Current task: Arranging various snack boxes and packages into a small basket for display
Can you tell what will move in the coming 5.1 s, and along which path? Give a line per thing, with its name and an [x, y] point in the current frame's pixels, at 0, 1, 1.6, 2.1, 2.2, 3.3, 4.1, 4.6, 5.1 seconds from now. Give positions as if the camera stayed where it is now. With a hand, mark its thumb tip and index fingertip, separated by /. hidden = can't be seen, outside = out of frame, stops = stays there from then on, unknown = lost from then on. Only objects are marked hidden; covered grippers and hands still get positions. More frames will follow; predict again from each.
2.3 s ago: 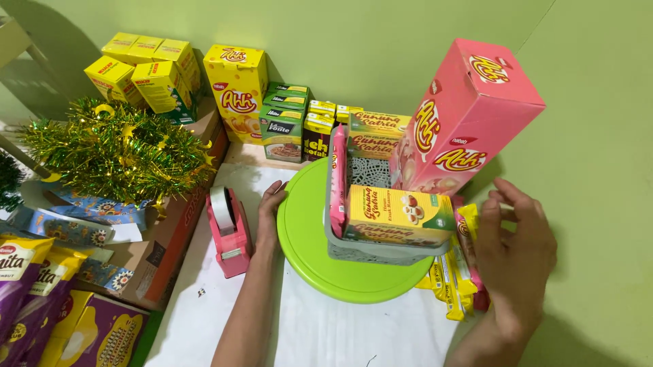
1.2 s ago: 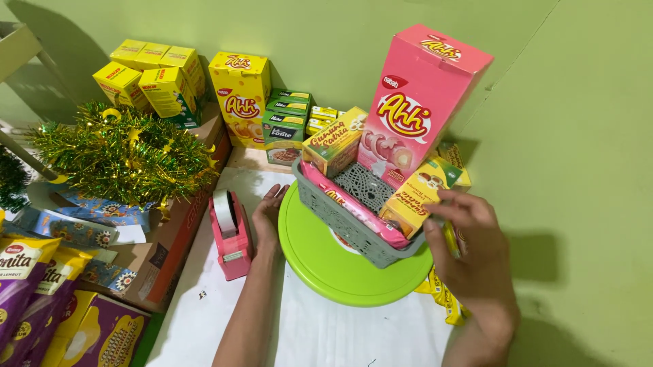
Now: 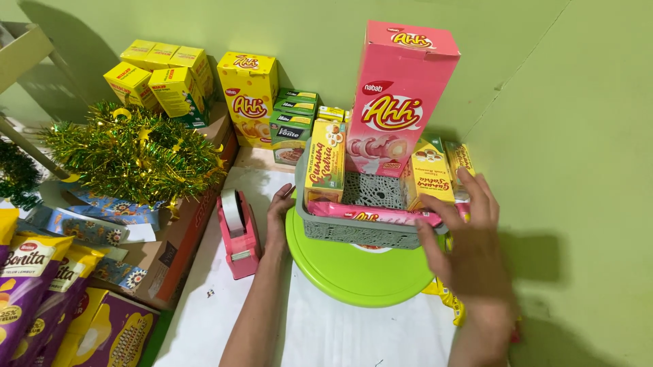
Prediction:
left hand: [292, 205]/[292, 186] [290, 207]/[294, 185] [289, 208]/[293, 187] [289, 207]/[293, 186] [289, 207]/[293, 186] [318, 211]/[311, 204] [307, 202]/[310, 207] [335, 219]/[331, 175] [338, 228]/[333, 180]
right hand: [421, 222]/[423, 201] [325, 246]/[320, 211] [335, 242]/[331, 211] [410, 218]/[422, 194] [421, 214]/[427, 195] [342, 229]/[341, 213] [353, 221]/[337, 206] [423, 205]/[427, 192] [435, 235]/[440, 188]

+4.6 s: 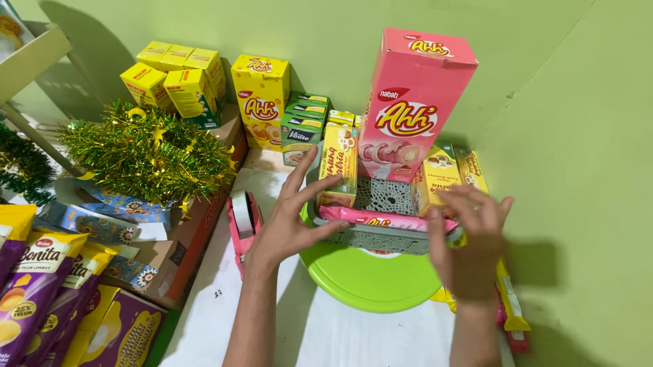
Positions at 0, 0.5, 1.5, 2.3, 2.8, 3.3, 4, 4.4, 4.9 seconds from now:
left hand: [344, 223]/[342, 179] [348, 232]/[344, 184] [347, 230]/[342, 185] [329, 223]/[313, 166] [321, 220]/[316, 212] [323, 220]/[320, 215] [328, 194]/[329, 181] stops
right hand: [434, 212]/[438, 198] [444, 242]/[450, 195] [438, 236]/[447, 194] [438, 240]/[470, 180] [440, 240]/[468, 181] [439, 239]/[461, 184] [437, 236]/[460, 183] [439, 238]/[462, 183] [432, 233]/[452, 183]

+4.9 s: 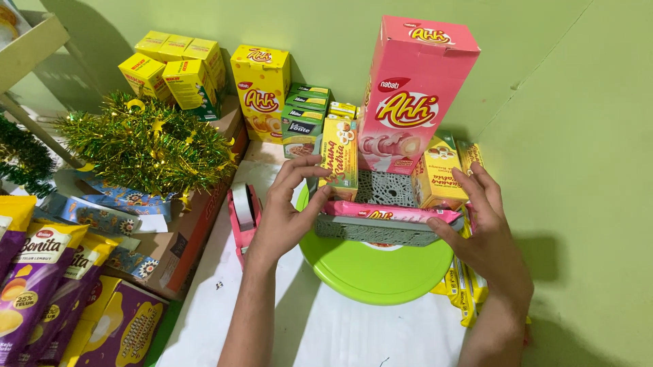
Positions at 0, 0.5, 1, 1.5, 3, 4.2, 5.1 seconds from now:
left hand: [326, 187]/[328, 176] [325, 186]/[327, 176] [326, 186]/[329, 176] [333, 202]/[339, 186] [331, 192]/[338, 185] [334, 195]/[341, 184] [334, 199]/[344, 191]
right hand: [433, 224]/[454, 174] [429, 224]/[453, 172] [431, 225]/[454, 173] [452, 212]/[470, 175] [457, 209]/[468, 176] [465, 214]/[464, 183] [454, 210]/[457, 181]

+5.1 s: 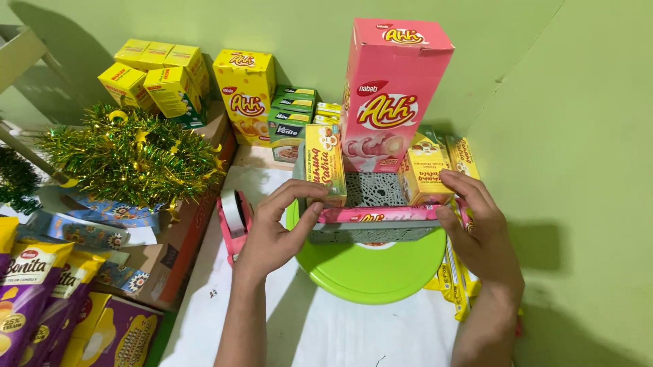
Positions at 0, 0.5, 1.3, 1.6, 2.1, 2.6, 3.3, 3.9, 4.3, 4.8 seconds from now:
left hand: [320, 203]/[329, 195] [322, 201]/[331, 194] [289, 195]/[294, 206] [274, 217]/[278, 234] [270, 194]/[262, 204] [272, 189]/[272, 166] [318, 208]/[305, 185] [321, 216]/[304, 187] [321, 220]/[303, 186] [319, 230]/[303, 185]
right hand: [440, 208]/[442, 178] [427, 211]/[432, 181] [420, 213]/[425, 186] [420, 214]/[423, 189] [490, 211]/[466, 245] [489, 200]/[487, 189] [460, 191]/[444, 175] [455, 192]/[442, 172] [453, 191]/[443, 172] [448, 193]/[440, 174]

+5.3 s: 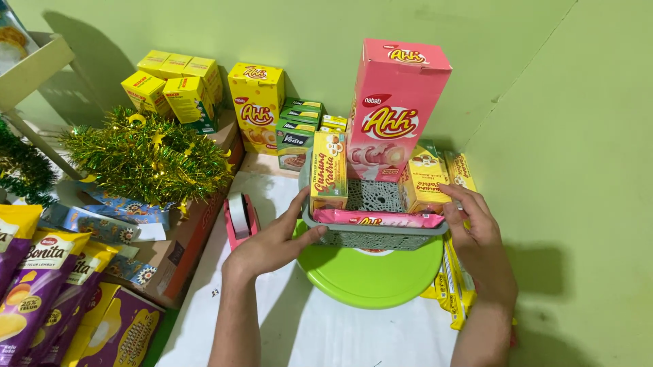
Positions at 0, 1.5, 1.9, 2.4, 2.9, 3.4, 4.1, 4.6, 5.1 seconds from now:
left hand: [326, 227]/[309, 186] [324, 232]/[294, 186] [325, 232]/[294, 185] [323, 232]/[294, 185] [324, 222]/[293, 176] [317, 200]/[301, 168] [294, 135]/[282, 116] [290, 151]/[291, 114] [288, 145]/[295, 128]
right hand: [447, 205]/[439, 188] [442, 207]/[439, 184] [441, 207]/[439, 185] [442, 208]/[440, 183] [443, 208]/[447, 182] [428, 213]/[445, 181] [288, 156]/[292, 133] [291, 133]/[284, 106] [306, 144]/[301, 121]

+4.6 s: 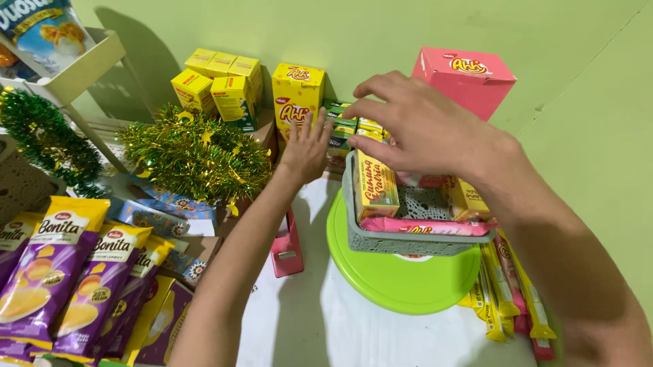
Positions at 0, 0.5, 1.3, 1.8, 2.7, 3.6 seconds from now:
green La Fonte pasta box: [338, 149] [336, 139] [365, 98] [472, 160] [455, 180] [452, 177]
left hand: [329, 154]/[333, 118] [326, 148]/[334, 131] [368, 61]/[347, 34] [473, 137]/[466, 101] [451, 162]/[457, 135] [426, 167]/[438, 132]
right hand: [355, 144]/[348, 117] [364, 154]/[358, 131] [405, 144]/[407, 83] [478, 146]/[479, 93] [460, 169]/[460, 136] [459, 176]/[479, 136]

